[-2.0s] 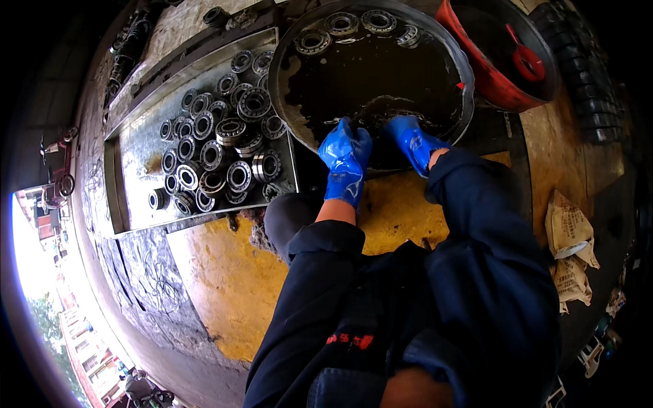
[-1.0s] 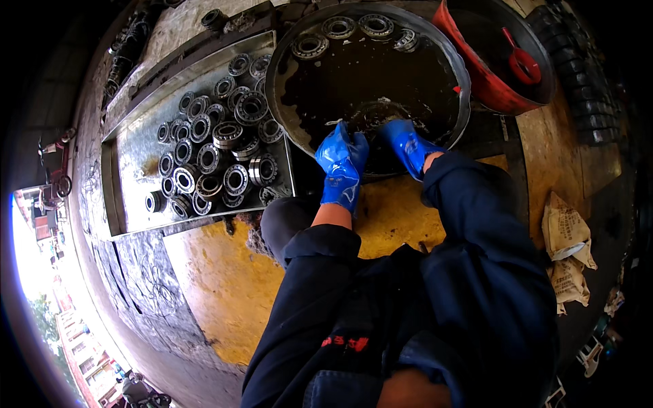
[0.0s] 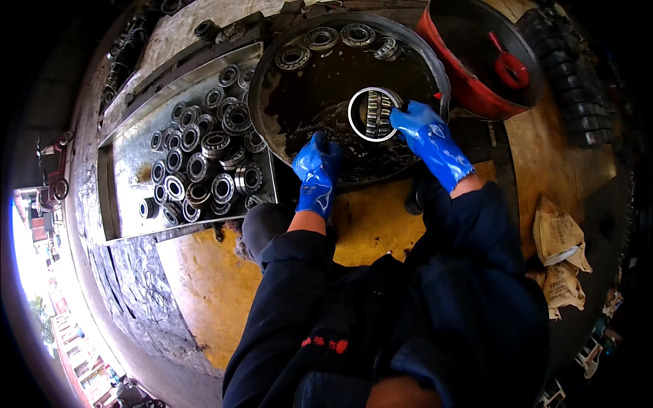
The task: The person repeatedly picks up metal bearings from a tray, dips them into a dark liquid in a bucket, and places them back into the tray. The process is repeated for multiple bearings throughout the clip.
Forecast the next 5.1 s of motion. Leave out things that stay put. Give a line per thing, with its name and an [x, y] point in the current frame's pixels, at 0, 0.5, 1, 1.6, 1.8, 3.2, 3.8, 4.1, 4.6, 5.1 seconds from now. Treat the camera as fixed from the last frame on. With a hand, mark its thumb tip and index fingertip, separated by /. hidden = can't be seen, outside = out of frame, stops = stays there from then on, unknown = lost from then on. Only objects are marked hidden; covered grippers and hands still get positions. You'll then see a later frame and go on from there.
steel roller bearing: [374, 114] [364, 103] [359, 99] [349, 120] [347, 128] [368, 113] [380, 111] [377, 113] [364, 116] [371, 122]
left hand: [334, 143]/[324, 135] [329, 147]/[319, 139] [323, 122]/[325, 118] [319, 100]/[334, 107] [321, 96]/[334, 101] [344, 105]/[343, 96] [343, 93]/[355, 96] [339, 91]/[355, 90] [349, 101]/[357, 101] [360, 111]/[362, 112]
right hand: [395, 114]/[400, 116] [391, 106]/[387, 104] [390, 102]/[385, 100] [376, 113]/[367, 117] [370, 115]/[364, 117] [384, 82]/[361, 91] [381, 92]/[360, 98] [383, 88]/[363, 93] [384, 94]/[386, 103] [384, 100]/[389, 110]

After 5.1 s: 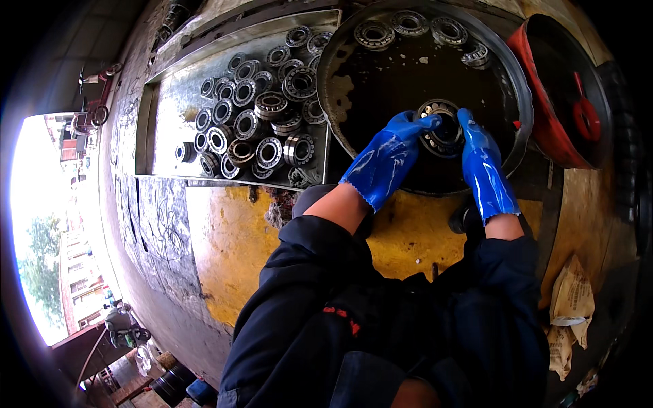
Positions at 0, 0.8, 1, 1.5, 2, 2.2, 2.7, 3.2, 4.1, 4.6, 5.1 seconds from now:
steel roller bearing: [441, 128] [291, 94] [269, 104] [299, 111] stops
left hand: [437, 117]/[437, 117] [287, 102]/[288, 89] [264, 100]/[259, 84] [358, 79]/[369, 71] [319, 68]/[329, 58] [306, 65]/[321, 60] [313, 59]/[333, 55] [317, 75]/[339, 63] unknown
right hand: [464, 112]/[463, 121] [453, 104]/[444, 108] [452, 105]/[446, 109] [419, 127]/[429, 117] [464, 117]/[486, 108] [472, 117]/[490, 105] [480, 126]/[494, 116] [473, 123]/[482, 118] [431, 161]/[444, 156] [427, 155]/[437, 149] [429, 151]/[435, 146]

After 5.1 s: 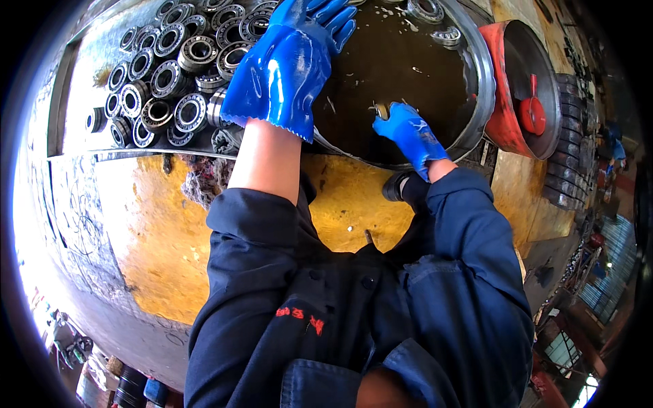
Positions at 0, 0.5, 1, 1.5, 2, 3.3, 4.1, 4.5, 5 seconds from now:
steel roller bearing: [382, 113] [393, 116] [404, 126] [408, 128] [407, 130] [408, 124] [418, 127] [405, 130] [407, 130]
right hand: [378, 118]/[383, 113] [398, 127]/[398, 122] [407, 132]/[407, 126] stops

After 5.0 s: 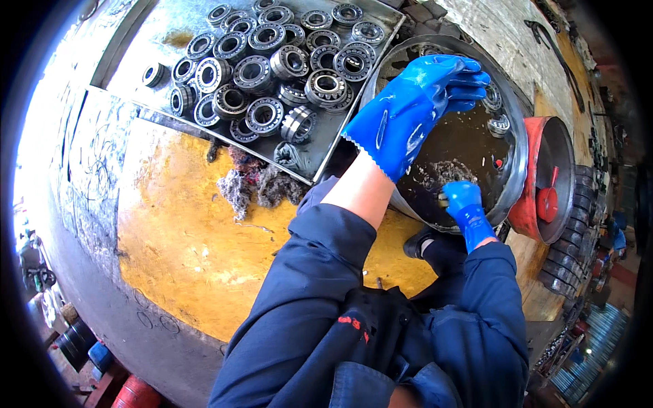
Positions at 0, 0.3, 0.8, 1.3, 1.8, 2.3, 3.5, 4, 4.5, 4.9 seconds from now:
steel roller bearing: [444, 198] [447, 193] [450, 186] [444, 189] [446, 190] hidden hidden hidden hidden hidden
left hand: [465, 62]/[479, 68] [464, 63]/[474, 69] [468, 66]/[476, 71] [459, 54]/[473, 69] [457, 180]/[442, 146] [459, 188]/[452, 161] [426, 176]/[420, 167] stops
right hand: [448, 200]/[449, 195] [448, 199]/[453, 193] [449, 198]/[450, 192] [443, 201]/[447, 194] [439, 195]/[442, 192] [459, 192]/[459, 188] [436, 180]/[436, 182] stops

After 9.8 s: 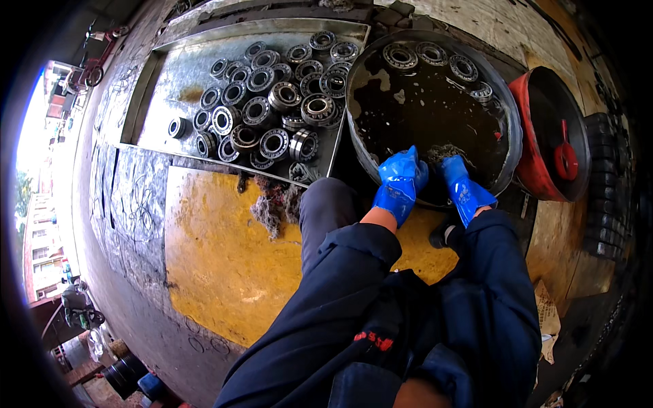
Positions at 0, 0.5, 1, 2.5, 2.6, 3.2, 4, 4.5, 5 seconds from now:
left hand: [412, 164]/[405, 156] [410, 163]/[402, 154] [413, 164]/[404, 155] [412, 163]/[403, 151] [408, 164]/[399, 152] [407, 163]/[398, 148] [418, 165]/[397, 132] [420, 164]/[400, 133] [413, 165]/[392, 135]

